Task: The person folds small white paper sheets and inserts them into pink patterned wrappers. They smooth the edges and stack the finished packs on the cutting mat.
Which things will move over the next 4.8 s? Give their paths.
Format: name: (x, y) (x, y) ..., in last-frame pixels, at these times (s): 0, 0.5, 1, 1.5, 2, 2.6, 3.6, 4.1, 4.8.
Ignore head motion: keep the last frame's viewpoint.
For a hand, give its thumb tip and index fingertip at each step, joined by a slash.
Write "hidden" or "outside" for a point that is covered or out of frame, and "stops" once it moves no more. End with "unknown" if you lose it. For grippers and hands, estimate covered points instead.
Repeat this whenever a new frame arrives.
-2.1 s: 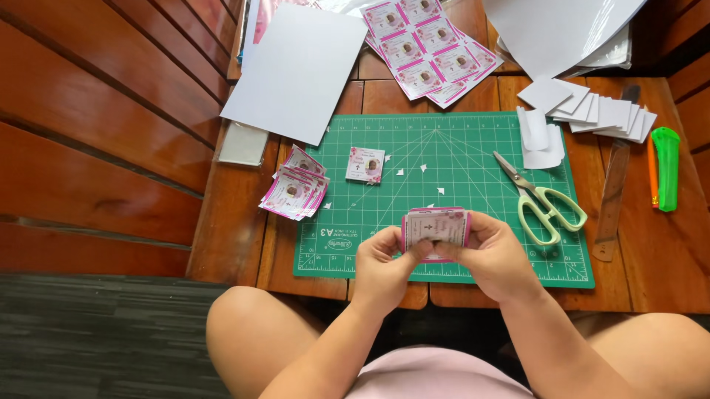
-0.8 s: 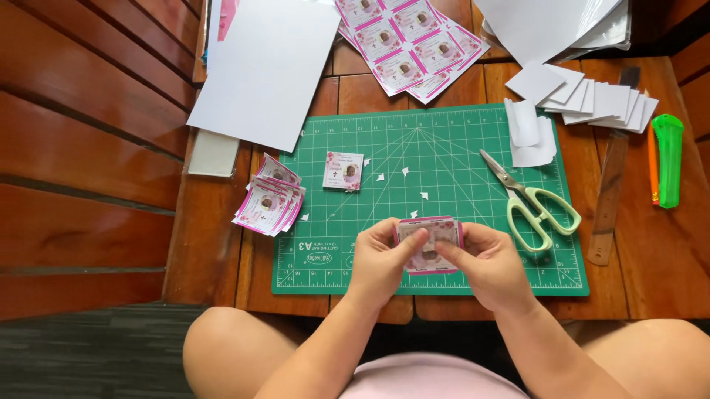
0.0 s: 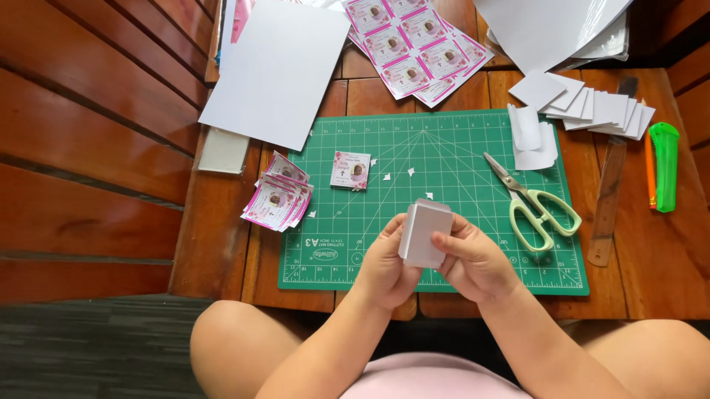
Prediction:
pink printed wrapper on white square: (426, 234) (426, 237) (432, 244) (435, 253) (441, 231) (426, 253) (432, 243) (426, 243) (433, 236)
left hand: (409, 218)/(417, 223) (402, 220)/(410, 229) (413, 224)/(419, 209) (414, 242)/(426, 209) (415, 234)/(421, 230) (399, 220)/(397, 251) (414, 236)/(410, 238) (397, 218)/(412, 231) (401, 231)/(414, 249)
right hand: (434, 234)/(437, 226) (429, 237)/(442, 229) (433, 245)/(433, 227) (435, 253)/(431, 229) (443, 231)/(445, 211) (425, 258)/(426, 234) (426, 250)/(431, 229) (419, 248)/(426, 229) (427, 241)/(437, 222)

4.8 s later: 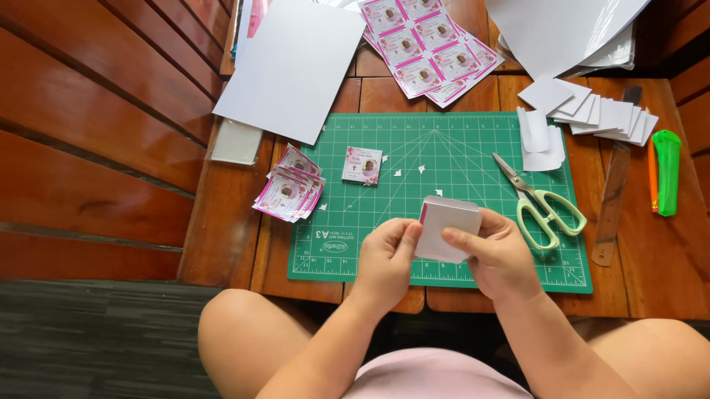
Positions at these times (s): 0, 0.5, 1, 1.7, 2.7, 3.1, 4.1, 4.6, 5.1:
pink printed wrapper on white square: (447, 229) (452, 225) (453, 228) (435, 237) (427, 243) (437, 240) (452, 257) (454, 248) (440, 223)
left hand: (416, 223)/(428, 241) (422, 230)/(433, 248) (427, 238)/(436, 245) (416, 223)/(423, 232) (411, 224)/(412, 228) (418, 229)/(421, 225) (438, 250)/(436, 237) (440, 251)/(436, 240) (418, 230)/(412, 224)
right hand: (440, 234)/(450, 216) (445, 228)/(454, 211) (446, 234)/(456, 214) (425, 243)/(439, 224) (417, 253)/(431, 233) (427, 247)/(439, 228) (445, 264)/(447, 242) (448, 255)/(449, 233) (438, 227)/(435, 212)

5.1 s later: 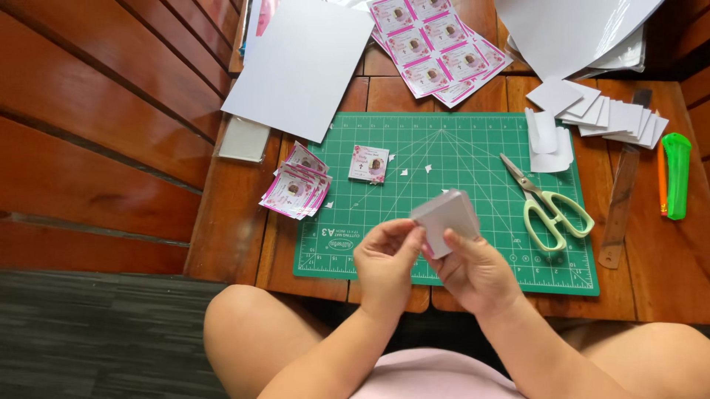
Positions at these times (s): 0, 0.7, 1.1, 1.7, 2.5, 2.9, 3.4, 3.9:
pink printed wrapper on white square: (446, 223) (457, 252) (451, 254) (444, 252) (450, 240) (456, 234) (452, 238) (450, 248)
left hand: (424, 229)/(418, 223) (443, 258)/(436, 253) (431, 244)/(428, 237) (421, 228)/(422, 223) (428, 228)/(430, 231) (431, 244)/(429, 240) (435, 242)/(426, 237) (433, 247)/(431, 246)
right hand: (444, 227)/(441, 212) (451, 256)/(447, 251) (437, 261)/(432, 245) (431, 258)/(428, 244) (437, 245)/(438, 233) (445, 238)/(445, 224) (431, 248)/(434, 232) (429, 261)/(432, 241)

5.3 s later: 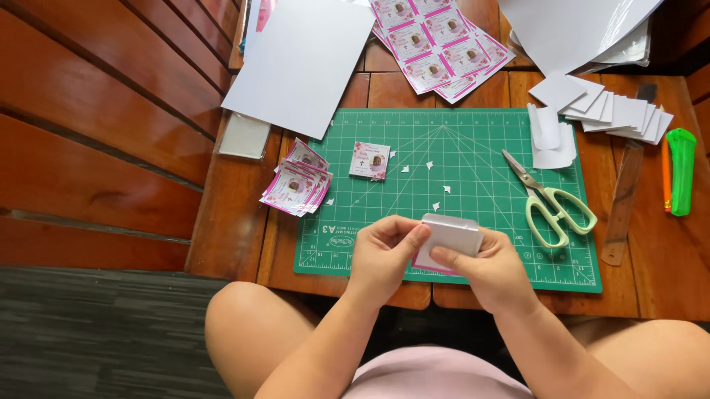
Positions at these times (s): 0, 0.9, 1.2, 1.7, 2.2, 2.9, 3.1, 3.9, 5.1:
pink printed wrapper on white square: (447, 244) (456, 229) (461, 227) (454, 237) (442, 249) (441, 242) (458, 230) (438, 227) (449, 256)
left hand: (429, 227)/(431, 230) (433, 226)/(433, 239) (437, 226)/(438, 234) (429, 228)/(423, 249) (424, 226)/(421, 235) (422, 220)/(418, 236) (437, 236)/(435, 220) (408, 217)/(408, 210) (430, 238)/(425, 245)
right hand: (424, 252)/(429, 235) (429, 239)/(438, 223) (439, 232)/(448, 216) (425, 250)/(434, 230) (424, 262)/(428, 244) (419, 251)/(424, 235) (435, 235)/(442, 220) (427, 245)/(437, 219) (432, 260)/(439, 245)

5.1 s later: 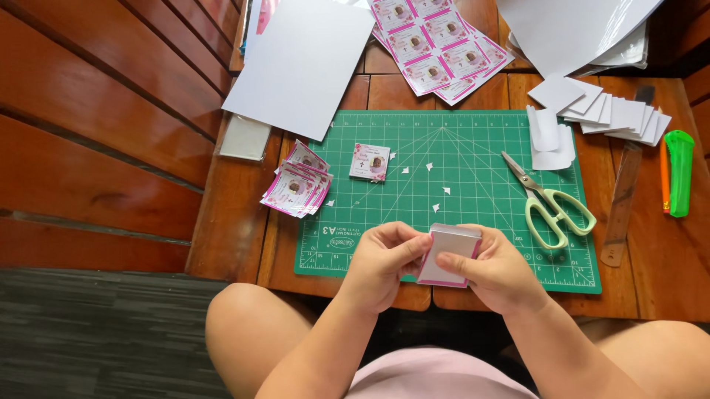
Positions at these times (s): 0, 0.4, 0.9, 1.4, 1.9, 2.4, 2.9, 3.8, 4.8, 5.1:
pink printed wrapper on white square: (449, 256) (461, 243) (452, 247) (462, 240) (461, 237) (448, 246) (447, 244) (462, 238) (459, 241) (457, 242)
left hand: (430, 238)/(425, 246) (436, 242)/(439, 234) (430, 230)/(427, 247) (441, 246)/(443, 239) (439, 239)/(441, 236) (424, 234)/(423, 234) (436, 229)/(425, 235) (452, 251)/(438, 253) (432, 241)/(437, 239) (437, 240)/(434, 239)
right hand: (432, 260)/(439, 246) (453, 244)/(454, 228) (443, 249)/(448, 233) (452, 242)/(449, 225) (454, 237)/(452, 222) (435, 247)/(435, 238) (431, 245)/(434, 235) (454, 239)/(455, 220) (446, 241)/(446, 229) (446, 245)/(442, 235)

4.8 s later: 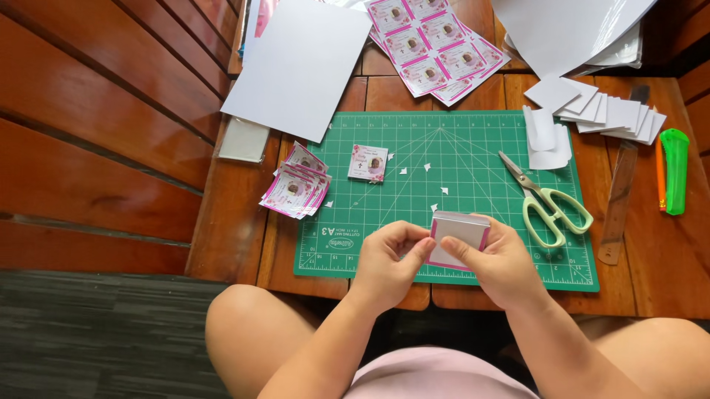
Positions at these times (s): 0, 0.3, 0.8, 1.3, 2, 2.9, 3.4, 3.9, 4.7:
pink printed wrapper on white square: (457, 241) (455, 241) (443, 241) (438, 241) (454, 255) (462, 238) (439, 257) (462, 240) (466, 243)
left hand: (431, 240)/(435, 238) (435, 239)/(433, 239) (420, 232)/(422, 236) (430, 236)/(416, 241) (430, 242)/(432, 244) (437, 243)/(441, 228) (418, 220)/(417, 246) (437, 249)/(439, 235) (443, 245)/(440, 251)
right hand: (444, 241)/(444, 228) (444, 244)/(440, 234) (468, 225)/(449, 229) (438, 251)/(439, 241) (444, 251)/(450, 238) (455, 227)/(461, 219) (431, 249)/(439, 248) (453, 230)/(462, 222) (455, 231)/(467, 226)

